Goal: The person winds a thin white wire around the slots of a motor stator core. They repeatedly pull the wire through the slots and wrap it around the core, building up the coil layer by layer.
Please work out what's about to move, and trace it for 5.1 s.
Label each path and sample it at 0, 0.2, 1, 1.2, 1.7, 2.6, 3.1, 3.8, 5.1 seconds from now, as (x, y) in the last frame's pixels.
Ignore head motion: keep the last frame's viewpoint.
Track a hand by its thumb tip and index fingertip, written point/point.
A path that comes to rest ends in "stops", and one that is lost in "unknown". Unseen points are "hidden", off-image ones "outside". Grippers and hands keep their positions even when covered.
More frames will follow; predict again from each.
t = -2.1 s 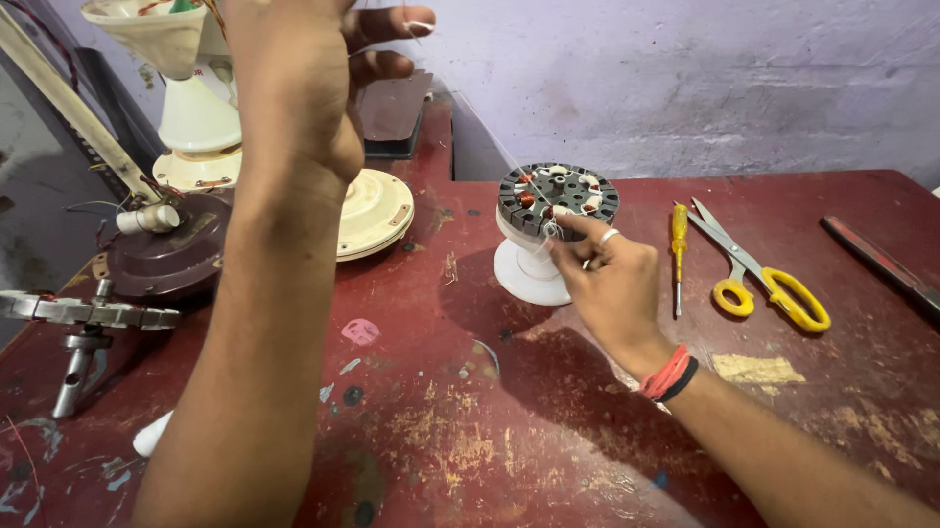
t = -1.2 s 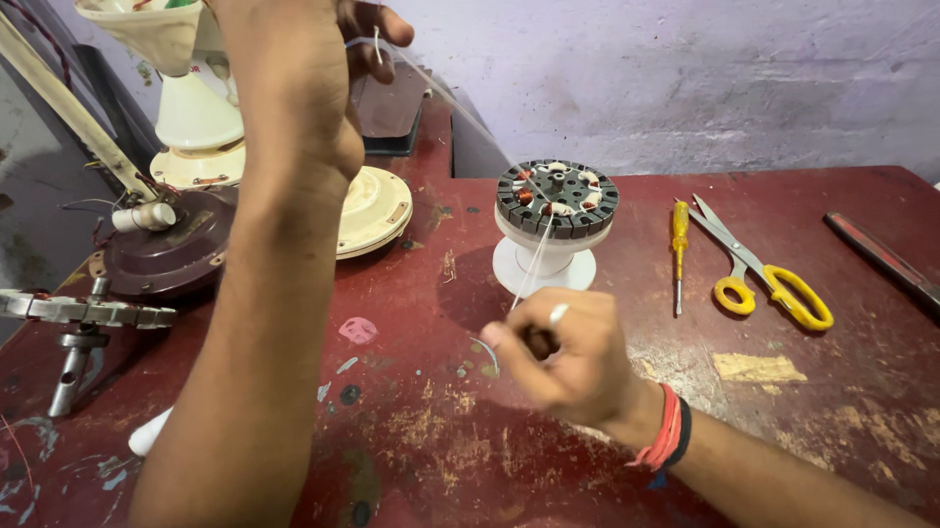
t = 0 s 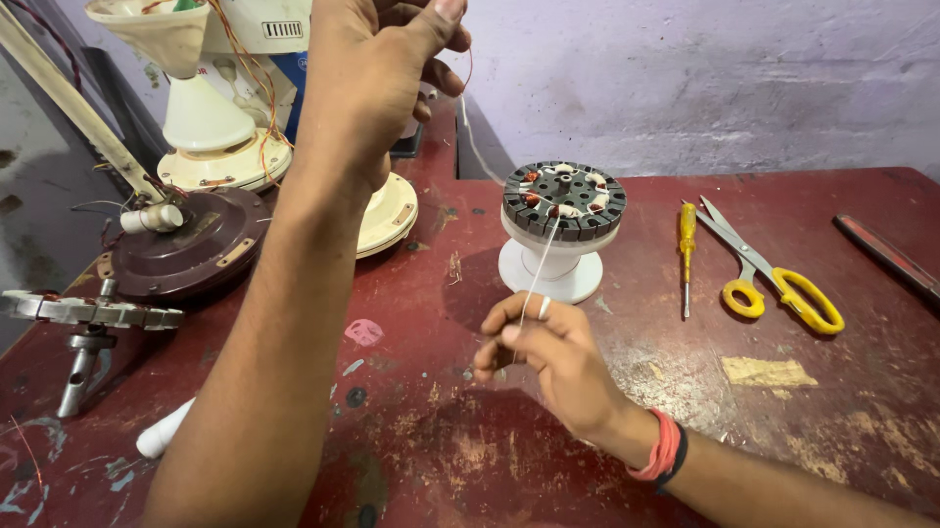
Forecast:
thin white winding thread: (546, 246) (550, 264) (558, 259) (554, 264) (517, 339) (513, 328) (522, 330) (516, 348) (531, 325)
left hand: outside/(459, 24) (475, 11)/(474, 27) (565, 175)/(558, 182) (545, 129)/(512, 161) (569, 241)/(521, 268) (542, 232)/(548, 225) (530, 206)/(566, 201) (532, 207)/(566, 203) (548, 253)/(538, 260)
right hand: (510, 330)/(486, 329) (530, 357)/(486, 361) (537, 303)/(535, 305) (540, 325)/(545, 333) (485, 520)/(499, 496) (559, 247)/(541, 266) (550, 258)/(533, 275) (536, 298)/(523, 316) (549, 338)/(538, 364)

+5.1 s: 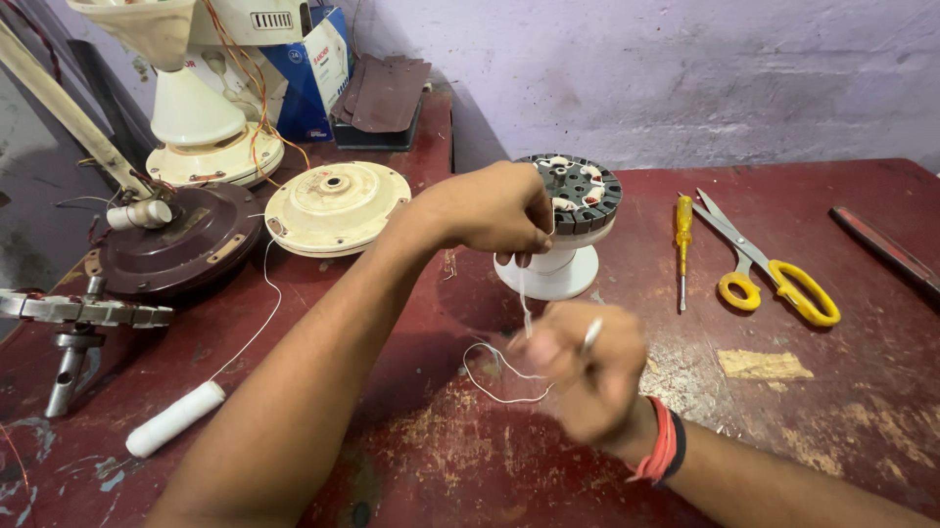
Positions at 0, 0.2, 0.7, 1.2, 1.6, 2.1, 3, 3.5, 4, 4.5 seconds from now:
thin white winding thread: (526, 320) (555, 346) (514, 324) (519, 315) (515, 311) (514, 309) (511, 308) (519, 303) (520, 302) (529, 311)
left hand: (543, 247)/(533, 254) (528, 267)/(530, 276) (537, 275)/(502, 281) (523, 197)/(500, 172) (545, 212)/(512, 178) (552, 219)/(514, 165) (556, 211)/(529, 168) (549, 205)/(514, 160) (552, 201)/(512, 161) (554, 207)/(554, 206)
right hand: (543, 333)/(533, 359) (586, 225)/(558, 261) (547, 244)/(536, 211) (549, 249)/(553, 268) (570, 241)/(562, 277) (549, 255)/(559, 289) (546, 255)/(555, 289) (549, 259)/(555, 290) (546, 261)/(556, 292) (546, 260)/(547, 292)

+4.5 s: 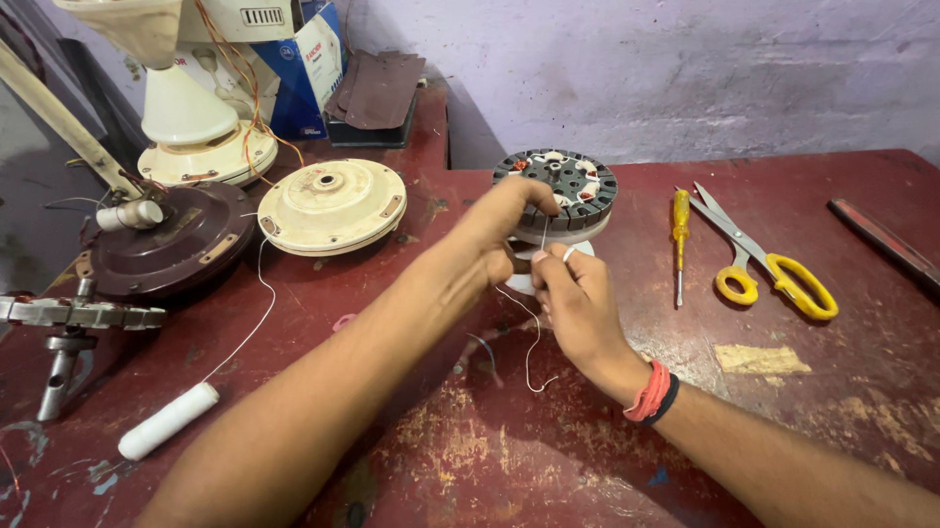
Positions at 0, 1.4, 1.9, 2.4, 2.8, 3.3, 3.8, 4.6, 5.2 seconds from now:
thin white winding thread: (526, 308) (530, 316) (530, 315) (536, 324) (535, 319) (536, 321) (542, 333) (495, 433) (419, 372)
left hand: (550, 203)/(551, 202) (520, 194)/(535, 204) (537, 191)/(537, 201) (541, 210)/(519, 212) (540, 204)/(548, 215) (542, 204)/(533, 215) (552, 234)/(536, 237) (364, 467)/(370, 488) (237, 334)/(274, 320)
right hand: (542, 257)/(544, 289) (541, 256)/(550, 292) (533, 259)/(542, 293) (541, 262)/(540, 296) (546, 259)/(548, 294) (548, 266)/(545, 299) (551, 294)/(551, 324) (571, 406)/(569, 383) (598, 386)/(606, 364)

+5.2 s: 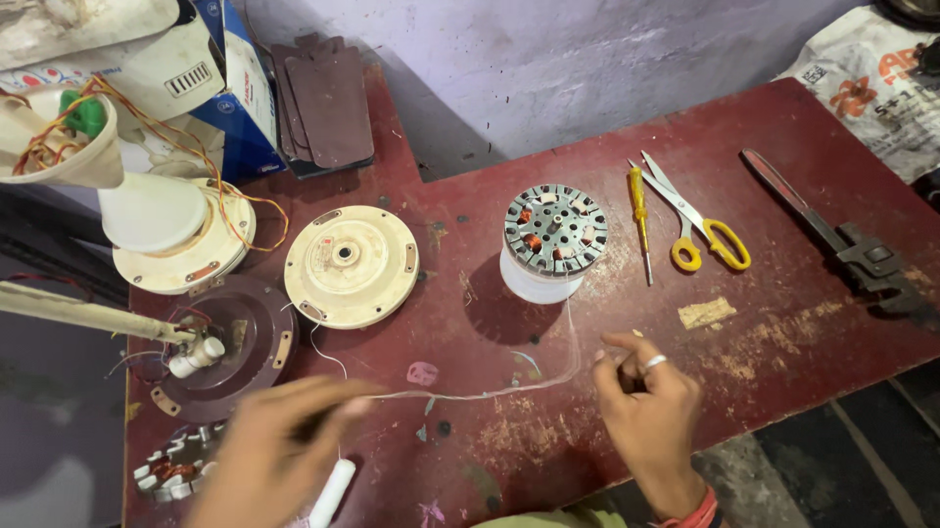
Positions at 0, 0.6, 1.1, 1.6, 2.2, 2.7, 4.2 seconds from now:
thin white winding thread: (492, 393) (499, 360) (513, 396) (549, 368) (566, 338) (599, 347) (549, 337)
left hand: (349, 418)/(364, 391) (560, 492)/(534, 442) (498, 397)/(502, 370) (542, 361)/(532, 317) (535, 309)/(524, 288) (540, 307)/(530, 255) (533, 250)/(529, 244)
right hand: (607, 354)/(609, 336) (560, 410)/(528, 440) (558, 392)/(546, 395) (559, 387)/(558, 367) (603, 359)/(599, 349) (638, 336)/(635, 330) (564, 281)/(565, 268)

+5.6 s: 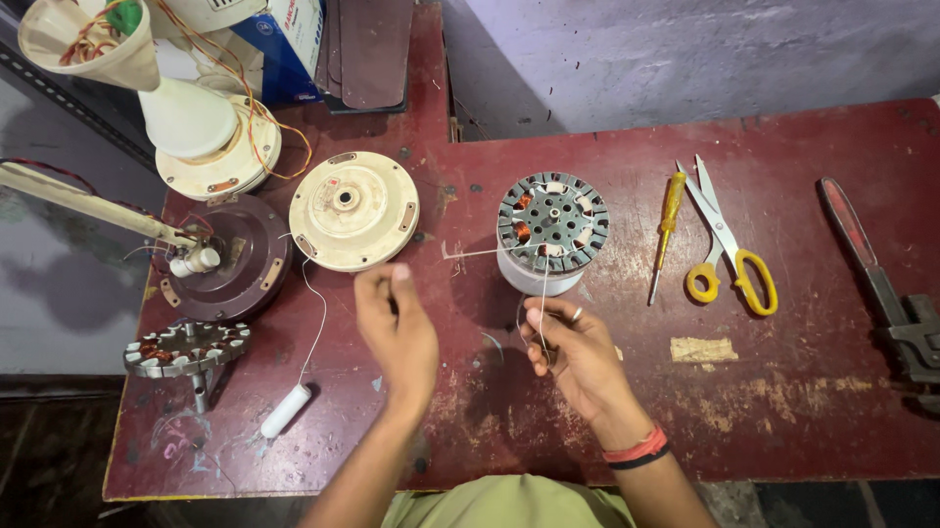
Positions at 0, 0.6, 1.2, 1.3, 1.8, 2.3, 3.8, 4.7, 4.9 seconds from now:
thin white winding thread: (543, 293) (530, 309) (545, 310) (546, 311) (512, 356) (518, 318) (526, 356) (537, 367) (540, 374)
left hand: (401, 270)/(403, 273) (464, 359)/(462, 356) (547, 319)/(548, 323) (549, 317)/(550, 318) (530, 315)/(536, 322) (501, 368)/(508, 341) (535, 243)/(528, 243) (540, 257)/(548, 239) (539, 258)/(548, 239)
right hand: (537, 315)/(528, 306) (519, 304)/(513, 315) (519, 382)/(527, 368) (515, 387)/(523, 375) (462, 479)/(475, 488) (547, 358)/(540, 347) (542, 312)/(533, 312) (536, 380)/(527, 374) (539, 389)/(531, 384)

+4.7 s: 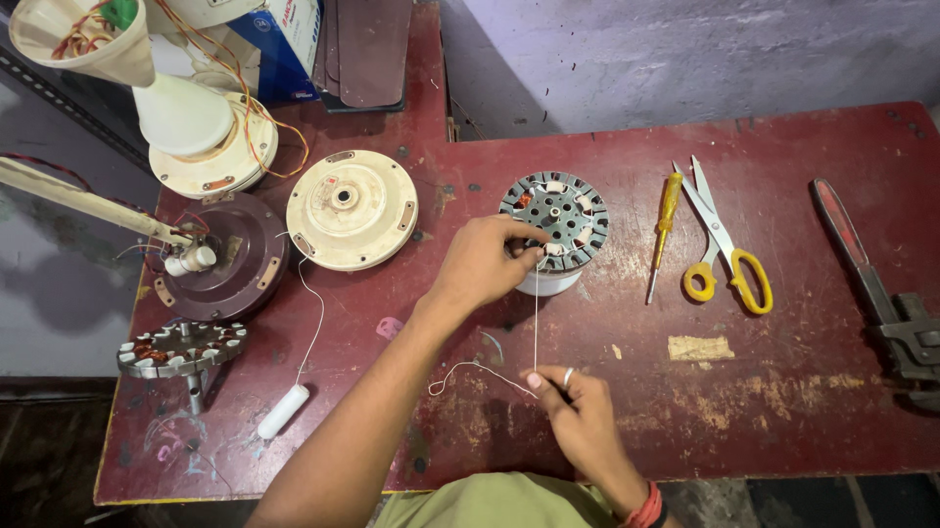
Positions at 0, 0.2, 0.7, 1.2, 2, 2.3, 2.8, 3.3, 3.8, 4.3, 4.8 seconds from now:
thin white winding thread: (535, 367) (537, 374) (539, 389) (536, 383) (527, 363) (516, 349) (518, 342) (523, 339) (538, 302) (541, 311) (547, 314)
left hand: (538, 256)/(546, 238) (537, 258)/(545, 238) (542, 258)/(545, 238) (545, 254)/(552, 237) (531, 248)/(552, 235) (521, 243)/(548, 235) (543, 245)/(552, 232) (544, 247)/(553, 232) (539, 267)/(522, 263) (544, 286)/(561, 279) (547, 292)/(568, 286)
right hand: (534, 379)/(525, 373) (536, 388)/(529, 384) (537, 416)/(535, 407) (529, 406)/(543, 391) (542, 319)/(535, 320) (521, 281)/(516, 287) (531, 298)/(534, 291) (532, 302)/(525, 303) (533, 309)/(527, 292) (538, 353)/(544, 346) (559, 255)/(562, 241)

